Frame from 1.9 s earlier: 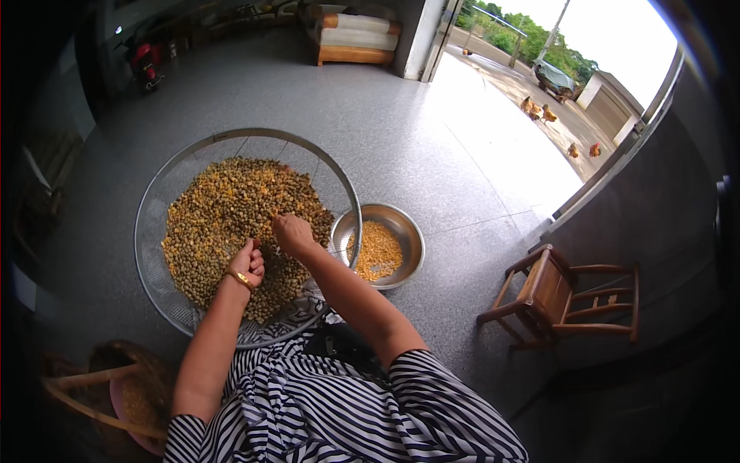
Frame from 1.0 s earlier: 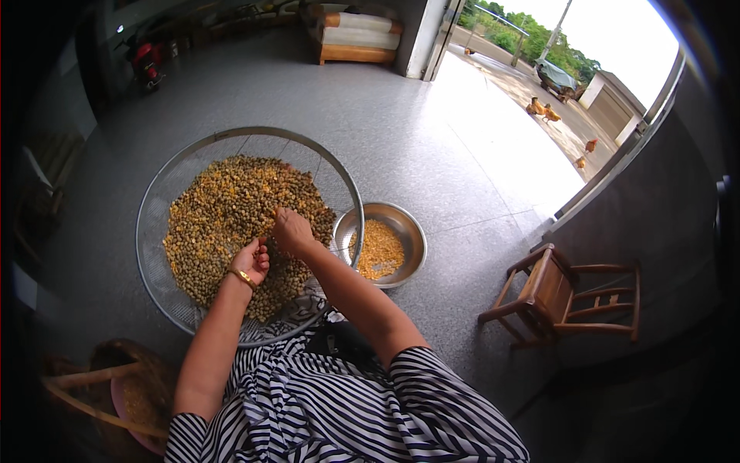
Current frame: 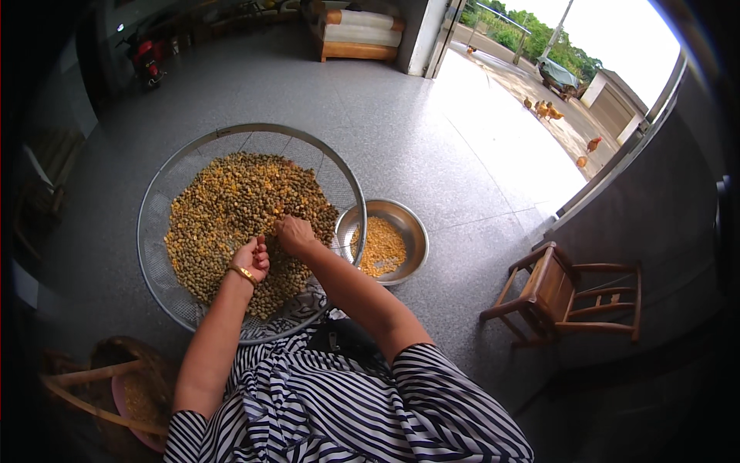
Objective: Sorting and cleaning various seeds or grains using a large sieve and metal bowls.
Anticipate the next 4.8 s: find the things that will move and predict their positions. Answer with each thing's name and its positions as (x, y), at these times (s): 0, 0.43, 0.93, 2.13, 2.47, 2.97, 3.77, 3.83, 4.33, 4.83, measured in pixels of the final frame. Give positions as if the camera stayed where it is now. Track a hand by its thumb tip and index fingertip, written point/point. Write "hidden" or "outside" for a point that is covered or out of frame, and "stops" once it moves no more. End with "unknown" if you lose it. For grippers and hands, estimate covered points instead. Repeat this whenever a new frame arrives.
small handful of picked seeds: hidden hidden hidden (255, 252) hidden hidden hidden hidden hidden (446, 173)
left hand: (252, 236)/(261, 237) (254, 235)/(262, 237) (255, 236)/(263, 237) (251, 235)/(262, 236) (253, 238)/(261, 238) (256, 237)/(266, 235) (243, 232)/(252, 228) (240, 229)/(251, 226) (252, 214)/(257, 209) (251, 219)/(248, 201)
right hand: (280, 230)/(283, 232) (286, 226)/(286, 225) (283, 210)/(285, 209) (270, 211)/(267, 211) (282, 219)/(285, 217) (298, 209)/(295, 208) (249, 238)/(251, 233) (245, 240)/(246, 232) (253, 215)/(242, 218) (448, 162)/(442, 162)

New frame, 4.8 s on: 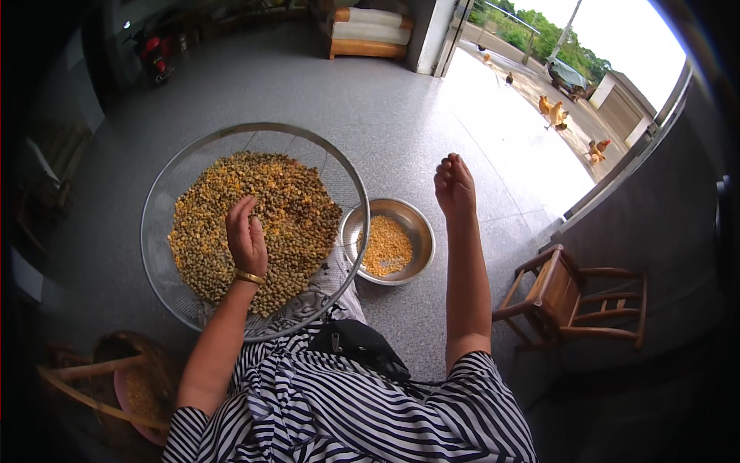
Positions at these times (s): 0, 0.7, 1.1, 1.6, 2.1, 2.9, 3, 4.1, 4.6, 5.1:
small handful of picked seeds: (452, 174) (545, 198) hidden hidden hidden hidden hidden hidden hidden hidden
small handful of picked seeds: hidden hidden hidden hidden hidden (271, 240) (273, 241) (259, 250) (261, 247) (265, 245)
left hand: (254, 218)/(252, 200) (258, 234)/(259, 217) (270, 231)/(270, 209) (245, 221)/(243, 215) (257, 225)/(264, 220) (262, 230)/(272, 227) (265, 230)/(275, 226) (253, 235)/(262, 232) (256, 235)/(264, 233) (260, 235)/(267, 232)
right hand: (454, 163)/(448, 163) (557, 213)/(536, 209) (512, 145)/(504, 142) (324, 162)/(320, 166) (308, 202)/(315, 197) (297, 195)/(300, 193) (296, 197)/(300, 195) (282, 213)/(286, 214) (290, 199)/(289, 196) (304, 184)/(297, 187)

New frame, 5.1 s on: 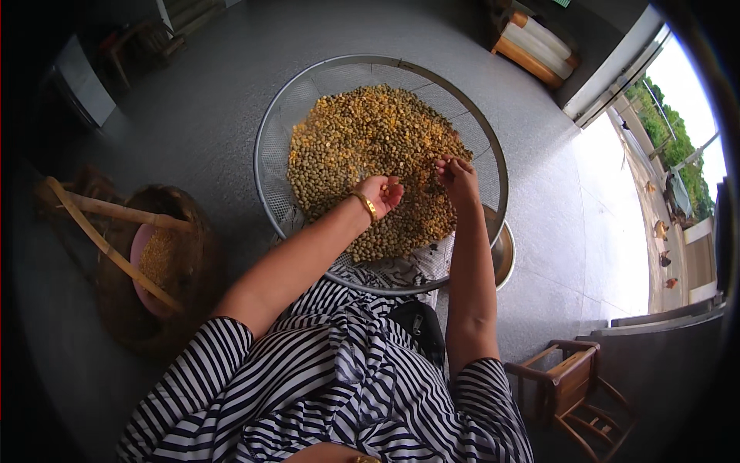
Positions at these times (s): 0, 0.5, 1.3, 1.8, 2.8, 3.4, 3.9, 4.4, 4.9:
right hand: (454, 158)/(445, 157) (426, 171)/(427, 164) (412, 161)/(414, 161) (416, 177)/(418, 172) (441, 168)/(444, 160) (433, 174)/(431, 172) (424, 176)/(421, 171) (422, 168)/(419, 170) (424, 186)/(431, 184)

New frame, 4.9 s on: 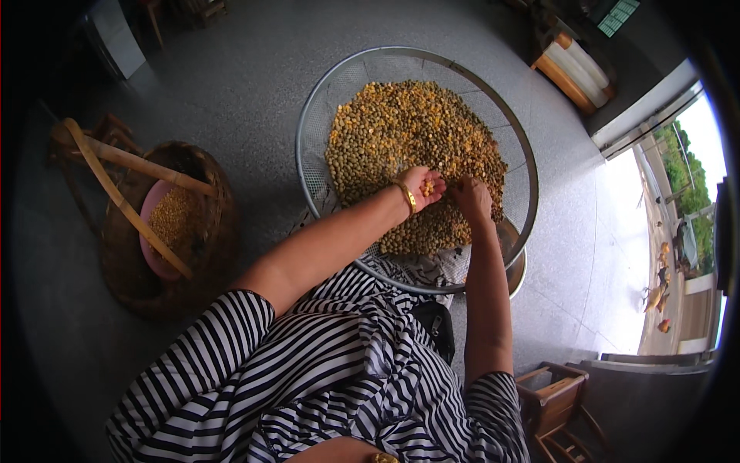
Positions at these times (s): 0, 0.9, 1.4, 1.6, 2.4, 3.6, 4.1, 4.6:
small handful of picked seeds: (427, 188) (418, 186) (413, 187) (414, 187) hidden (630, 343) hidden hidden
left hand: (426, 167)/(439, 174) (416, 168)/(431, 173) (415, 168)/(427, 174) (420, 172)/(423, 176) (463, 183)/(472, 167) (454, 191)/(470, 175) (448, 179)/(460, 158) (445, 170)/(453, 159)
right hand: (454, 190)/(461, 188) (448, 187)/(449, 185) (447, 169)/(448, 169) (435, 172)/(435, 168) (444, 164)/(438, 159) (621, 367)/(613, 349) (604, 196)/(595, 192) (447, 201)/(450, 198)

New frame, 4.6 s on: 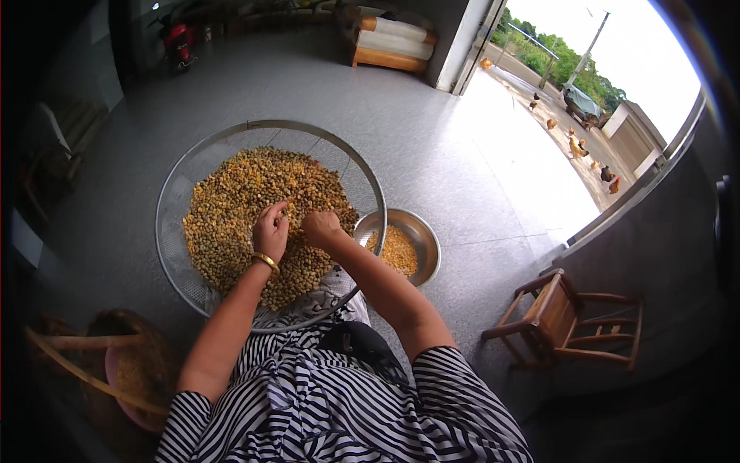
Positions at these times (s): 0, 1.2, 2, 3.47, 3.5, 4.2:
left hand: (284, 215)/(285, 202) (273, 228)/(279, 223) (272, 228)/(281, 228) (278, 228)/(287, 225) (277, 227)/(286, 225) (273, 236)/(281, 233)
right hand: (309, 235)/(311, 231) (304, 223)/(306, 222) (301, 221)/(305, 220) (311, 223)/(313, 222) (309, 223)/(313, 222) (293, 217)/(296, 216)

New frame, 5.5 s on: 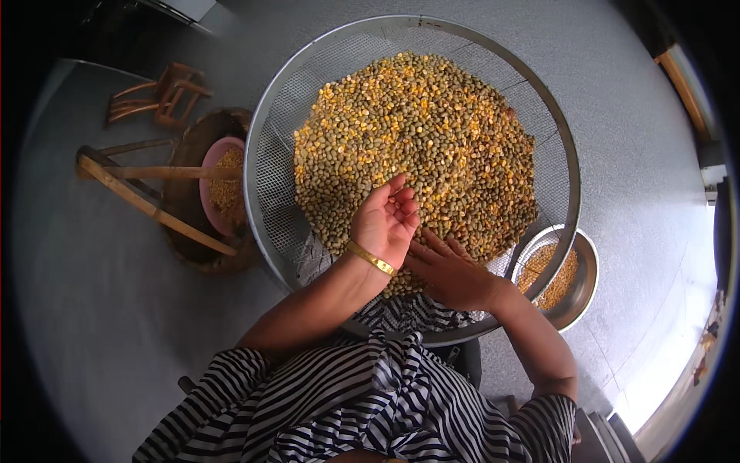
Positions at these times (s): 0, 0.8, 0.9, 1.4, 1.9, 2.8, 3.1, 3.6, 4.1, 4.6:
small handful of picked seeds: (394, 211) hidden hidden hidden (362, 173) (385, 184) (394, 190) (392, 179) (388, 178) (401, 184)
left hand: (390, 184)/(402, 179) (387, 179)/(397, 176) (406, 183)/(416, 183) (405, 193)/(417, 195) (353, 155)/(362, 149) (378, 163)/(389, 161) (392, 170)/(404, 170) (388, 163)/(401, 160) (385, 161)/(396, 157) (396, 165)/(409, 164)
right hand: (425, 290)/(404, 251) (447, 213)/(449, 210) (456, 205)/(459, 202) (439, 196)/(440, 181) (387, 229)/(364, 201) (437, 183)/(442, 179) (438, 174)/(441, 172) (433, 186)/(434, 182) (430, 187)/(434, 182) (415, 183)/(417, 177)

